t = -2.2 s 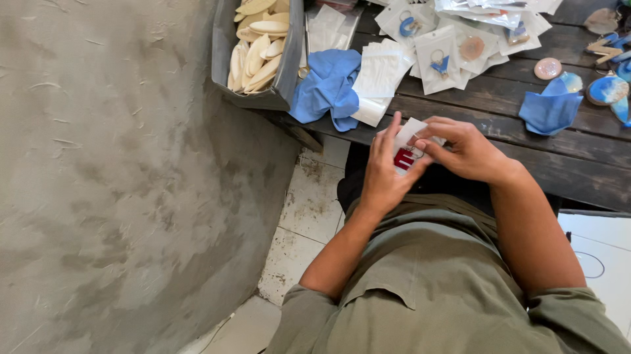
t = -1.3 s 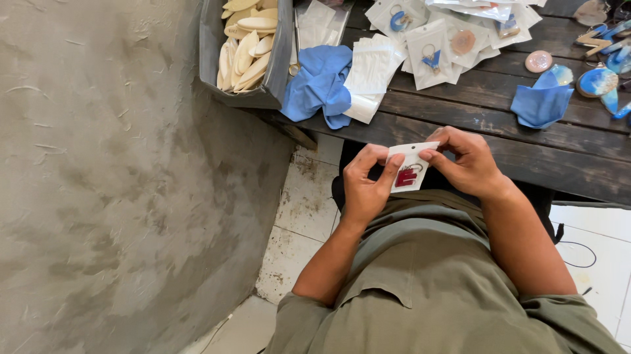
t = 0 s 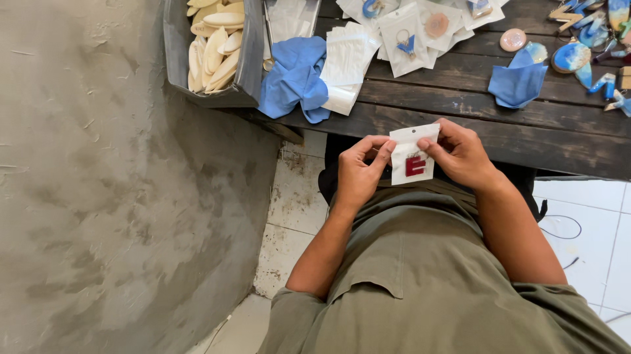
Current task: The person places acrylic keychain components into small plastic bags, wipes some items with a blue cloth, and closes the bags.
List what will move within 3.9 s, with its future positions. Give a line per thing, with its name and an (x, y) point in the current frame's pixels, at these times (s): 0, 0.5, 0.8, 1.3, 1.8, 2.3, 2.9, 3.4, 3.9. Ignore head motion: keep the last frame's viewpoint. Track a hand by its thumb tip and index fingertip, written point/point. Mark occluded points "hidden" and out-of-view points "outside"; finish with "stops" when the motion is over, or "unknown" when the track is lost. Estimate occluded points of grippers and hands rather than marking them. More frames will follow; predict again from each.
small plastic bag with red E keychain: (413, 154) (437, 83) outside stops
small white plastic bag: hidden hidden hidden (352, 48) (415, 94) (443, 144) (437, 125) (435, 128) (452, 117)
left hand: (392, 144)/(394, 142) (414, 72)/(414, 74) (410, 6)/outside (353, 64)/(348, 58) (397, 98)/(399, 94) (426, 135)/(429, 132) (454, 147)/(445, 145) (444, 143)/(443, 144) (451, 144)/(445, 150)
right hand: (421, 142)/(424, 143) (475, 116)/(471, 113) (492, 115)/(491, 112) (533, 115)/(529, 113) (482, 130)/(485, 108) (466, 144)/(466, 155) (446, 151)/(454, 153) stops

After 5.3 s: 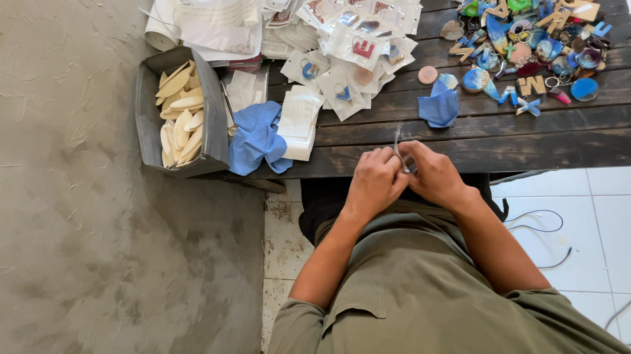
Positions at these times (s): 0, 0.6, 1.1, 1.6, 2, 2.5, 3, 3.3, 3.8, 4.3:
small white plastic bag: (399, 149) (402, 163) (402, 166) (399, 165) (397, 167) (393, 172) (399, 162) (404, 160) (378, 139) (368, 142)
left hand: (401, 171)/(393, 174) (419, 179)/(422, 148) (418, 182)/(418, 150) (411, 179)/(409, 141) (408, 175)/(408, 148) (380, 150)/(414, 154) (407, 170)/(405, 147) (406, 172)/(403, 143) (395, 153)/(368, 119) (397, 150)/(370, 122)
right hand: (397, 168)/(398, 153) (418, 160)/(412, 156) (418, 160)/(420, 162) (415, 180)/(417, 167) (409, 176)/(407, 176) (415, 158)/(410, 137) (424, 147)/(407, 158) (415, 160)/(405, 164) (506, 73)/(498, 67) (503, 69)/(509, 66)

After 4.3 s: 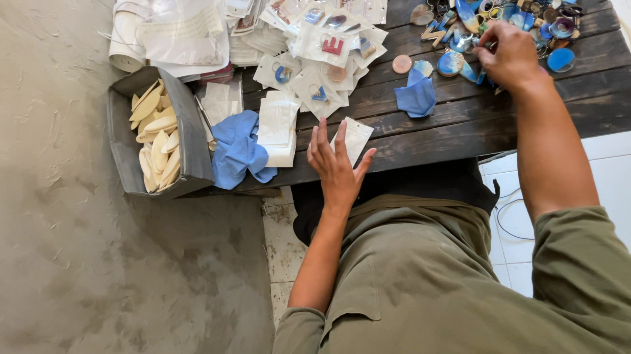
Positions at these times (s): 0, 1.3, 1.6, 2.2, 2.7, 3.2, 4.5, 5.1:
dark purple letter keychain: hidden (370, 150) (374, 141) (381, 155) hidden hidden (393, 150) (401, 124)
small blue cloth: (416, 96) (438, 89) (405, 131) (404, 144) (395, 160) (394, 154) (412, 113) (412, 113)
left hand: (375, 148)/(343, 123) (363, 149)/(367, 146) (377, 148)/(374, 140) (384, 158)/(383, 152) (384, 163)/(376, 157) (378, 155)/(387, 168) (363, 140)/(337, 125) (363, 149)/(341, 117)
right hand: (475, 49)/(481, 46) (449, 80)/(444, 86) (428, 120)/(407, 114) (393, 143)/(398, 140) (390, 163)/(388, 157) (391, 156)/(387, 150) (403, 146)/(394, 133) (407, 116)/(406, 107)

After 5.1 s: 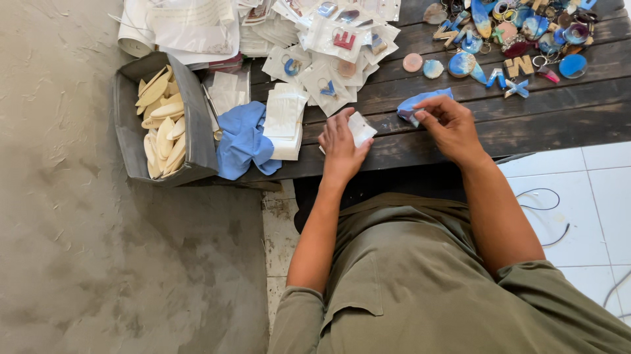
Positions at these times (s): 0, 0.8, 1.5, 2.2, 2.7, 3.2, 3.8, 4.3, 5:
small white plastic bag: (356, 131) (389, 147) (390, 155) (384, 127) (292, 42) stops
dark purple letter keychain: (414, 119) (401, 143) (390, 164) (382, 140) (288, 47) stops
small white plastic bag: hidden hidden hidden hidden hidden (338, 141) (368, 140) (375, 134) (383, 130)
small white plastic bag: hidden hidden hidden hidden (282, 114) (334, 144) (339, 140) (284, 114) (284, 114)
left hand: (371, 144)/(351, 111) (401, 165)/(390, 121) (386, 145)/(380, 148) (336, 135)/(338, 138) (287, 135)/(287, 128) (298, 139)/(304, 133) (319, 143)/(316, 140) (264, 127)/(245, 121) (379, 156)/(374, 154)
right hand: (418, 113)/(418, 103) (399, 148)/(377, 152) (398, 145)/(399, 144) (393, 116)/(393, 114) (360, 72)/(362, 51) (367, 133)/(362, 135) (373, 133)/(376, 133) (393, 132)/(393, 135) (379, 160)/(383, 159)

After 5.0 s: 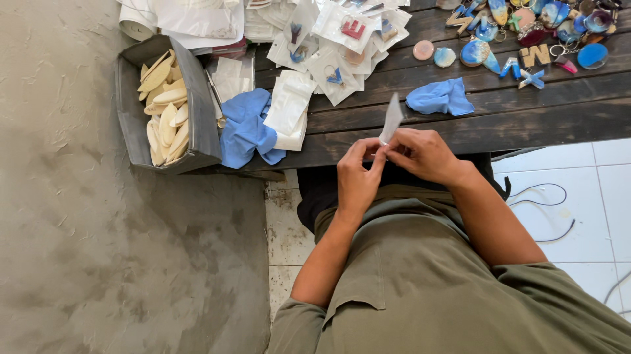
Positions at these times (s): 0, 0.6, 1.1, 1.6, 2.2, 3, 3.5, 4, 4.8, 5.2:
small white plastic bag: (391, 120) (380, 124) (366, 136) (370, 132) (378, 147) (394, 161) (350, 152) (349, 156) (349, 157) (358, 153)
wood and blue letter keychain: (460, 19) (460, 19) (460, 19) (460, 19) (460, 19) (460, 19) (460, 19) (478, 18) (509, 17) (453, 97)
left hand: (386, 147)/(382, 144) (377, 148)/(376, 148) (376, 157)/(371, 167) (373, 149)/(366, 160) (403, 161)/(392, 129) (404, 173)/(402, 140) (366, 159)/(348, 131) (364, 165)/(347, 136) (365, 166)/(347, 137) (374, 161)/(355, 131)
right hand: (386, 151)/(390, 150) (382, 148)/(379, 149) (380, 160)/(384, 160) (378, 151)/(384, 156) (390, 148)/(391, 134) (405, 151)/(402, 152) (501, 46)/(494, 42) (464, 29)/(464, 22) (493, 24)/outside (459, 104)/(450, 76)

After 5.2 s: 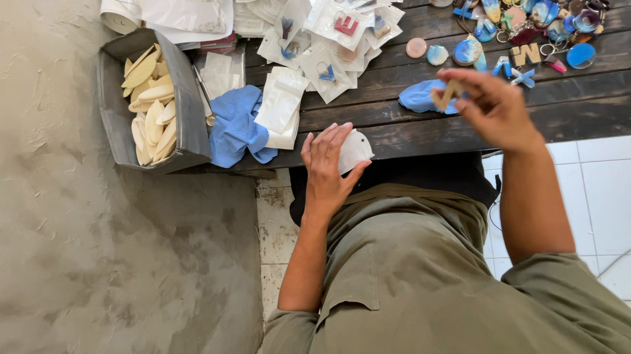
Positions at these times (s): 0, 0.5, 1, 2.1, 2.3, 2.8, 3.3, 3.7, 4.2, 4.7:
small blue cloth: (426, 97) (426, 97) (426, 97) (382, 125) (385, 119) (381, 123) (386, 117) (397, 106) (396, 100) (398, 105)
small white plastic bag: (353, 151) (356, 136) (333, 134) stops
wood and blue letter keychain: (449, 94) (414, 105) (397, 118) (385, 136) (383, 139) (385, 138) (386, 137) (383, 131) stops
left hand: (369, 159)/(350, 129) (371, 149)/(351, 114) (394, 128)/(396, 115) (385, 134)/(389, 131) (382, 136)/(387, 132) (381, 139)/(384, 129) (377, 137)/(383, 129) (376, 136)/(382, 127) (373, 134)/(375, 125) (377, 136)/(380, 129)
right hand: (454, 101)/(445, 74) (420, 98)/(417, 117) (403, 119)/(408, 125) (386, 127)/(385, 114) (389, 120)/(390, 115) (386, 124)/(386, 118) (392, 121)/(391, 117) (404, 109)/(397, 107) (399, 120)/(396, 105) (400, 112)/(395, 101)

